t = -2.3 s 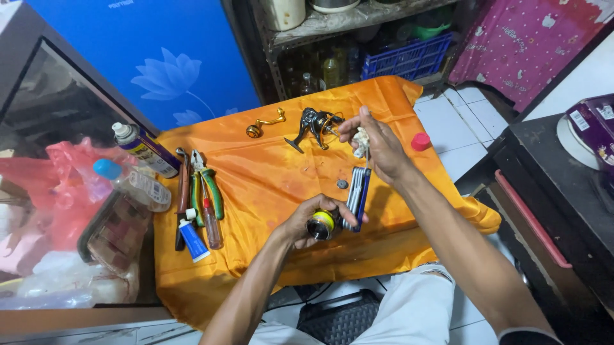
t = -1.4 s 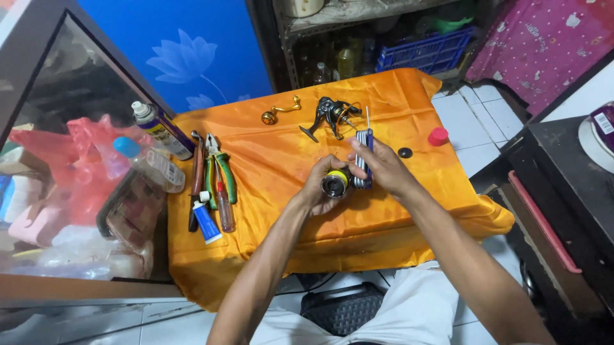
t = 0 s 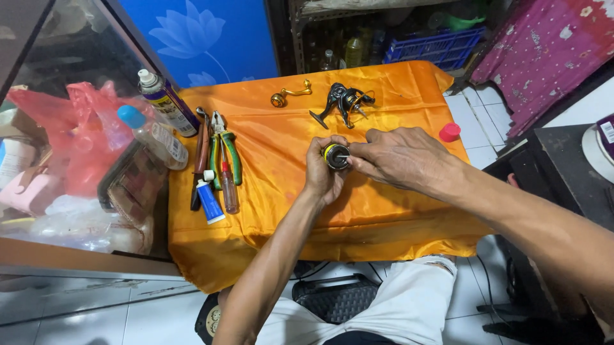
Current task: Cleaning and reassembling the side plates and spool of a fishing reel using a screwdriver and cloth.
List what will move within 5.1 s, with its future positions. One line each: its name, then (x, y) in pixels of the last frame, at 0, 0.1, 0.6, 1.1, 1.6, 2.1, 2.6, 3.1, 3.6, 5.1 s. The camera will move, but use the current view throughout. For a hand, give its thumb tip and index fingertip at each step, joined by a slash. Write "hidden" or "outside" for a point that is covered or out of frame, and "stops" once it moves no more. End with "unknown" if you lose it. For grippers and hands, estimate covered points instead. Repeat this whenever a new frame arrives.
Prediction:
black and yellow reel spool: (336, 156) (336, 158) (338, 159) (337, 155) (334, 147) (330, 144) (329, 144) (328, 143) (327, 139) (323, 139)
blue folding screwdriver set: (357, 158) (356, 158) (367, 156) (367, 153) (365, 145) (363, 146) (365, 144) (362, 147) (361, 158) (358, 163)
left hand: (328, 138)/(343, 142) (329, 139)/(343, 143) (333, 141)/(346, 148) (332, 136)/(347, 142) (321, 135)/(333, 136) (313, 135)/(326, 133) (311, 134)/(326, 133) (311, 132)/(326, 130) (309, 127)/(325, 126) (306, 126)/(320, 124)
right hand: (355, 162)/(365, 161) (352, 161)/(366, 162) (356, 159)/(368, 162) (355, 156)/(364, 161) (350, 160)/(358, 155) (346, 156)/(352, 152) (349, 154)/(352, 149) (346, 156)/(352, 153) (346, 152)/(353, 156) (343, 152)/(336, 150)

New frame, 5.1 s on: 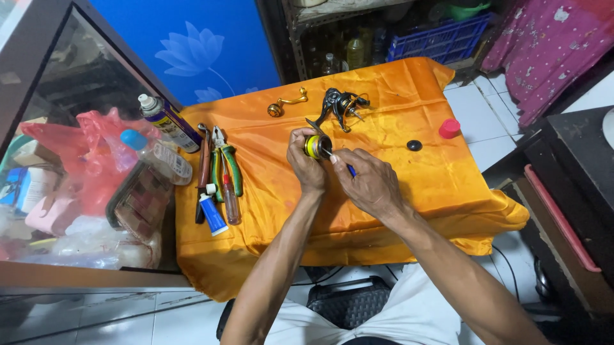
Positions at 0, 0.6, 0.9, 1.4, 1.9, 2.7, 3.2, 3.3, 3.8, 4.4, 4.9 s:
blue folding screwdriver set: (350, 170) (354, 171) (351, 176) (347, 171) (352, 166) (353, 160) (352, 160) (352, 160) (355, 154) (348, 152) (342, 153)
left hand: (300, 136)/(314, 133) (300, 136)/(315, 135) (300, 135)/(315, 136) (303, 134)/(317, 137) (313, 134)/(326, 140) (319, 131)/(332, 138) (324, 131)/(336, 140) (324, 130)/(337, 139) (309, 122)/(324, 125) (309, 126)/(324, 128) (299, 128)/(313, 128)
right hand: (337, 160)/(330, 157) (338, 158)/(334, 162) (336, 165)/(333, 168) (333, 164)/(338, 169) (339, 162)/(344, 169) (340, 160)/(330, 160) (339, 160)/(326, 157) (340, 160)/(324, 155) (340, 149)/(338, 156) (338, 144)/(346, 158) (331, 149)/(336, 155)

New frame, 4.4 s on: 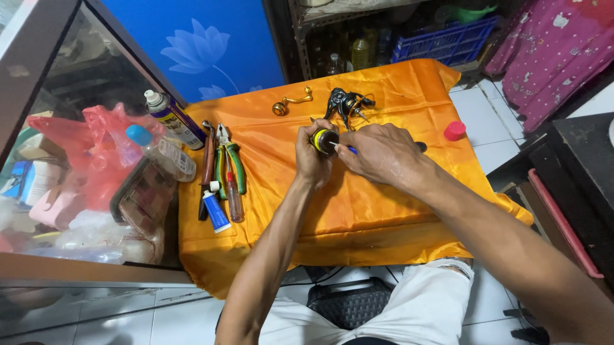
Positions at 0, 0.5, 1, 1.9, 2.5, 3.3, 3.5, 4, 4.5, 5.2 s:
black and yellow reel spool: (324, 141) (320, 138) (318, 139) (317, 140) (318, 143) (324, 133) (320, 131) (314, 127) stops
blue folding screwdriver set: (352, 150) (347, 151) (348, 155) (349, 158) (354, 157) (355, 137) (350, 132) (352, 118) (347, 115) (343, 125)
left hand: (313, 124)/(328, 127) (303, 127)/(318, 126) (298, 128)/(313, 128) (298, 130)/(311, 129) (299, 131)/(314, 131) (316, 111)/(330, 120) (316, 110)/(328, 118) (311, 112)/(325, 114) (307, 115)/(317, 117) (303, 112)/(311, 114)
right hand: (342, 143)/(350, 157) (335, 148)/(340, 154) (334, 150)/(343, 158) (333, 148)/(336, 159) (336, 149)/(346, 161) (343, 135)/(331, 135) (339, 131)/(328, 130) (330, 116)/(324, 126) (331, 110)/(318, 108) (329, 125)/(317, 108)

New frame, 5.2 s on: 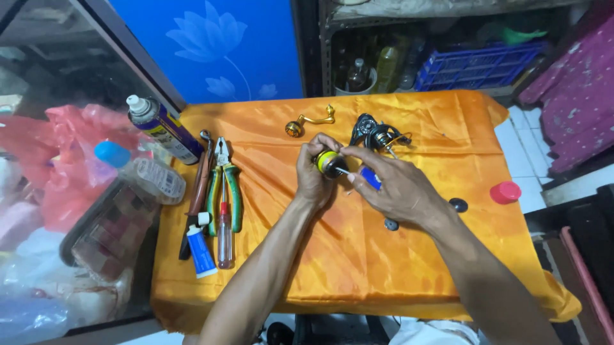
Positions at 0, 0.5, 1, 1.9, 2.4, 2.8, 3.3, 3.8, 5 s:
black and yellow reel spool: (330, 164) (331, 162) (330, 159) (323, 155) (325, 161) (333, 165) (336, 170) stops
blue folding screwdriver set: (371, 178) (372, 175) (370, 175) (372, 171) (369, 182) (375, 181) (377, 180) (383, 179) (386, 177)
left hand: (321, 143)/(331, 147) (319, 148)/(329, 148) (320, 153)/(327, 148) (306, 149)/(314, 144) (316, 141)/(330, 143) (326, 142)/(338, 148) (332, 147)/(344, 156) (341, 151)/(353, 161) (340, 150)/(350, 161)
right hand: (355, 176)/(341, 151) (351, 172)/(341, 148) (353, 166)/(342, 147) (355, 163)/(340, 141) (346, 178)/(342, 171) (352, 177)/(352, 173) (356, 176)/(351, 178) (361, 178)/(358, 182) (362, 178)/(362, 182)

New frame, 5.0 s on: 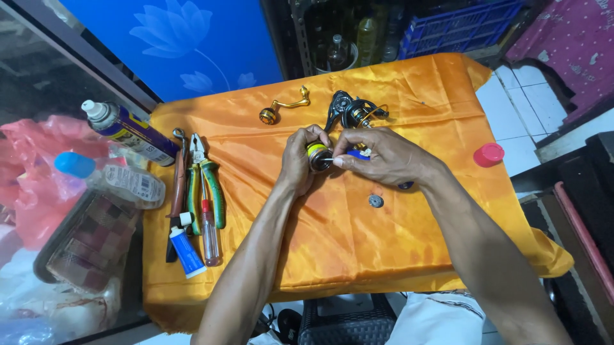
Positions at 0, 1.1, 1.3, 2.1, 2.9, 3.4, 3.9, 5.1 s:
black and yellow reel spool: (319, 156) (308, 150) (308, 150) (313, 152) (311, 149) (313, 148) (309, 144) (368, 147)
blue folding screwdriver set: (359, 155) (490, 124) (525, 189) (474, 199) (482, 205) stops
crumpled white cloth: hidden hidden (517, 136) hidden hidden (409, 201) (406, 172) hidden
left hand: (317, 133)/(329, 143) (305, 128)/(317, 138) (302, 127)/(316, 135) (307, 127)/(320, 136) (304, 127)/(318, 133) (305, 126)/(318, 131) (298, 125)/(315, 126) (333, 182)/(327, 169)
right hand: (337, 159)/(339, 163) (469, 51)/(458, 43) (482, 122)/(475, 106) (457, 174)/(458, 171) (381, 203)/(377, 189) (387, 200)/(376, 188) (402, 182)/(381, 155) (358, 160)/(355, 129)

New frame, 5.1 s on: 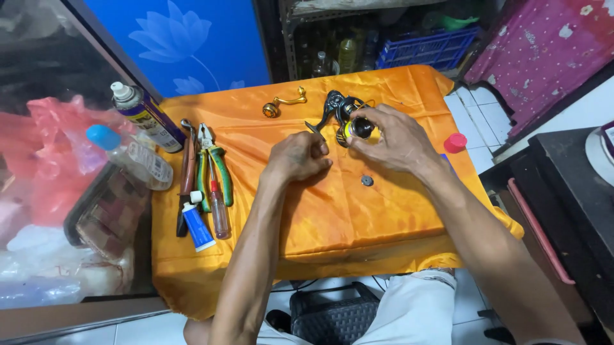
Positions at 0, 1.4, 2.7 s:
black and yellow reel spool: (361, 130) (315, 167) (315, 167)
crumpled white cloth: hidden (411, 175) (395, 177)
left hand: (329, 165)/(323, 155) (366, 191)/(368, 183) (363, 181)/(367, 178)
right hand: (353, 140)/(349, 116) (408, 167)/(400, 144) (389, 180)/(385, 168)

